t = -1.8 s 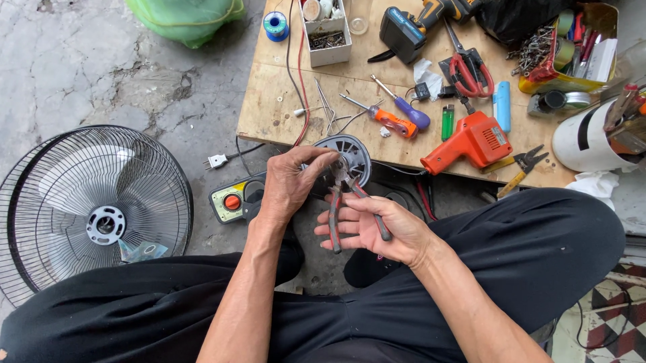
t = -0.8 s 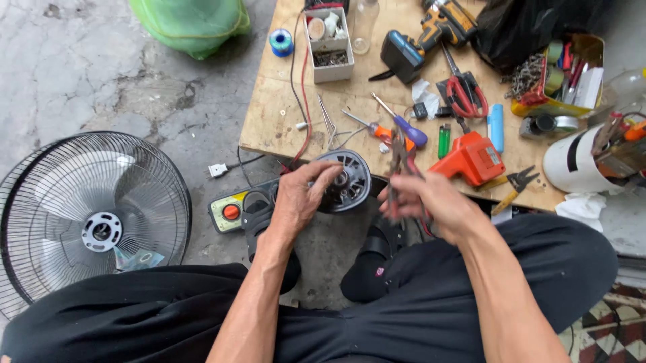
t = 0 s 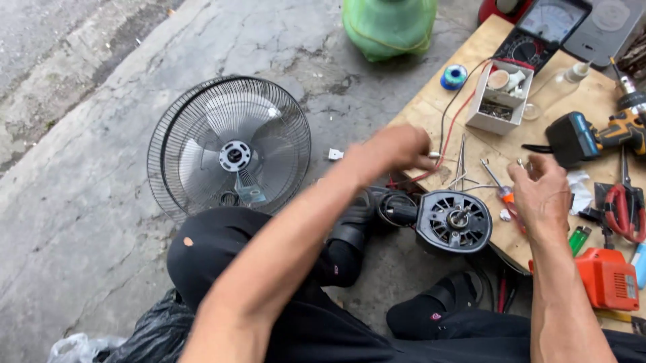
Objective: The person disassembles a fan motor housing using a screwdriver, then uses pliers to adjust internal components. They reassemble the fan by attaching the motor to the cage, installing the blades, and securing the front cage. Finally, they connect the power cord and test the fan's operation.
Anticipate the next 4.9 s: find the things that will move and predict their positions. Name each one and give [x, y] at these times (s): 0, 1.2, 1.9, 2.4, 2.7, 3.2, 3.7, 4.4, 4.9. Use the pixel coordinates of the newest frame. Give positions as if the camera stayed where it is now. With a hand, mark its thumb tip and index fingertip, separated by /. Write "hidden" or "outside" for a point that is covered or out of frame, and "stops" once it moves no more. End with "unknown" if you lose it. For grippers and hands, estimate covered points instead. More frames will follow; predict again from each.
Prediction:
black wire rear fan guard with open hub: [234, 155] [233, 150] [269, 83] [311, 76] [315, 73] [326, 69] [363, 42] [423, 53] [428, 72]
blue banknote: [249, 192] [249, 192] [284, 139] [316, 139] [321, 142] [352, 118] outside hidden hidden
black plastic lock nut: [229, 199] [229, 199] [251, 143] [282, 133] [291, 129] [309, 120] [346, 98] [390, 104] [383, 127]
black fan motor body: [454, 221] [440, 216] [452, 220] stops
left hand: [427, 168]/[416, 165] [194, 215]/[194, 212] [203, 170]/[195, 157] [237, 148]/[219, 128] [248, 147]/[232, 130] [272, 138]/[253, 122] [295, 111]/[285, 101] [339, 102]/[331, 88] [329, 118]/[322, 99]
right hand: [511, 166]/[524, 158] [445, 206]/[456, 191] [325, 161]/[333, 140] [311, 140]/[324, 118] [325, 135]/[331, 133] [377, 116]/[383, 117] outside outside [374, 135]/[378, 109]

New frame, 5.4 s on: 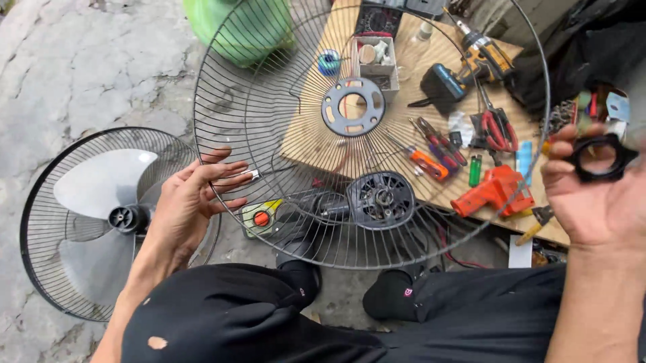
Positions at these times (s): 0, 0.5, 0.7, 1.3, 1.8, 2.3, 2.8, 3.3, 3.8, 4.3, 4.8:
black wire rear fan guard with open hub: [353, 106] [396, 186] [391, 197] stops
black plastic lock nut: [600, 158] [563, 236] [551, 262] [481, 327] [552, 223] [543, 252] [534, 281] [526, 293] [565, 264] [388, 191] [391, 195]
left hand: [224, 166]/[233, 153] [276, 182]/[286, 172] [279, 170]/[289, 167] [315, 128]/[307, 101] [284, 238]/[291, 230] [277, 175]/[285, 168] [284, 162]/[286, 146] [284, 156]/[287, 138] [288, 168]/[289, 153] [287, 175]/[281, 153] [286, 176]/[271, 151]
right hand: [628, 128]/[594, 130] [578, 196]/[540, 204] [546, 227]/[528, 229] [476, 299]/[474, 294] [547, 188]/[539, 205] [512, 235]/[504, 230] [505, 264]/[497, 254] [497, 273]/[488, 269] [556, 240]/[533, 228] [374, 205]/[376, 167] [385, 210]/[389, 180]

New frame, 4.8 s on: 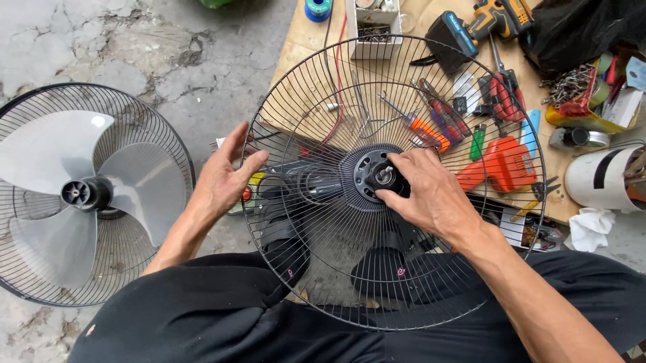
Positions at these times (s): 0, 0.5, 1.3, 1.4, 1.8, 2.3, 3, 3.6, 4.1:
left hand: [264, 154]/[245, 121] [338, 166]/[345, 139] [376, 186]/[377, 168] [374, 179]/[378, 166] [372, 173]/[379, 159] [373, 171]/[377, 160] [375, 169]/[374, 159] [355, 179]/[353, 154] [353, 181]/[350, 155]
right hand: [380, 193]/[386, 157] [376, 194]/[393, 164] [391, 197]/[395, 162] [396, 197]/[390, 160] [391, 196]/[394, 166] [381, 192]/[408, 167] [377, 191]/[405, 176] [424, 178]/[405, 145] [423, 173]/[405, 149]

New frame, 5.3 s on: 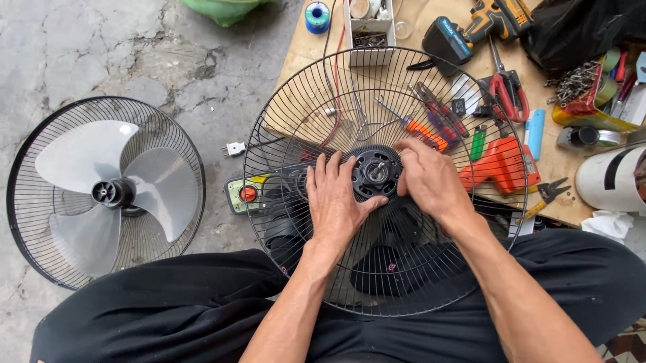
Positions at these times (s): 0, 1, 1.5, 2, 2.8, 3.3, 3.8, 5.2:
left hand: [384, 205]/[352, 159] [383, 205]/[354, 160] [383, 205]/[352, 159] [381, 206]/[352, 159] [376, 210]/[348, 162] [374, 212]/[347, 160] [381, 208]/[357, 162] [376, 190]/[377, 156]
right hand: [400, 156]/[384, 148] [399, 176]/[377, 136] [400, 180]/[381, 136] [396, 196]/[394, 159] [355, 167]/[388, 181] [377, 191]/[371, 164] [362, 174]/[382, 152] [388, 183]/[385, 158]

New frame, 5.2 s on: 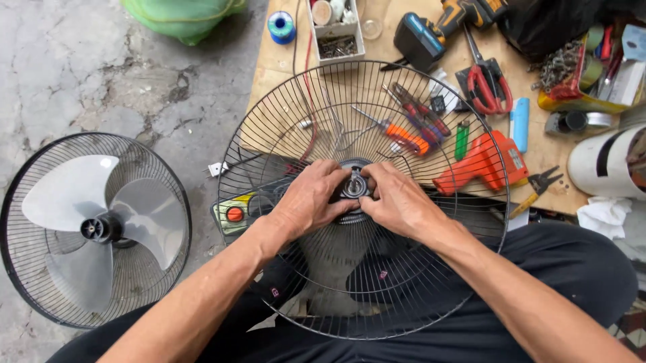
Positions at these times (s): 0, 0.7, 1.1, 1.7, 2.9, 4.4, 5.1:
black wire rear fan guard with open hub: [354, 188] [351, 188] [349, 189] [351, 186] [367, 184] [372, 189] [374, 189]
black plastic lock nut: [354, 187] [351, 187] [352, 189] [353, 185] [364, 182] [369, 187] [370, 187]
black smartphone: hidden hidden hidden hidden [556, 272] [567, 287] [567, 287]
left hand: [353, 206]/[350, 171] [340, 196]/[338, 180] [338, 193]/[341, 176] [339, 192]/[347, 176] [376, 183]/[375, 175] [381, 183]/[377, 174] [376, 182]/[380, 169]
right hand: [364, 200]/[360, 173] [353, 206]/[353, 178] [349, 207]/[354, 180] [350, 202]/[351, 173] [552, 287]/[578, 281] [532, 183]/[565, 188] [517, 190]/[540, 172]

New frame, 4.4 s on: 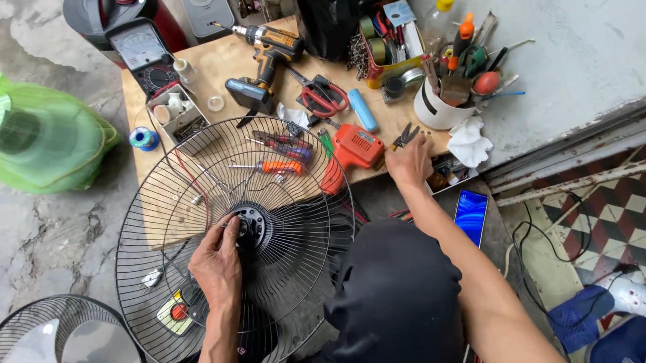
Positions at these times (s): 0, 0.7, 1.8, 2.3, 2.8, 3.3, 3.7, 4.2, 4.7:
black wire rear fan guard with open hub: [247, 228] [249, 226] [240, 230] [235, 232] [231, 238] stops
translucent three-blade fan propeller: [66, 351] [66, 351] [66, 351] [66, 351] [66, 351] outside outside outside [207, 207]
left hand: [234, 221]/[232, 215] [232, 222]/[231, 210] [226, 225]/[221, 226] [219, 226]/[214, 221] [98, 226]/[88, 192] outside outside outside [152, 231]/[159, 213]
right hand: [389, 149]/[418, 138] [389, 159]/[396, 136] [390, 153]/[398, 135] unknown

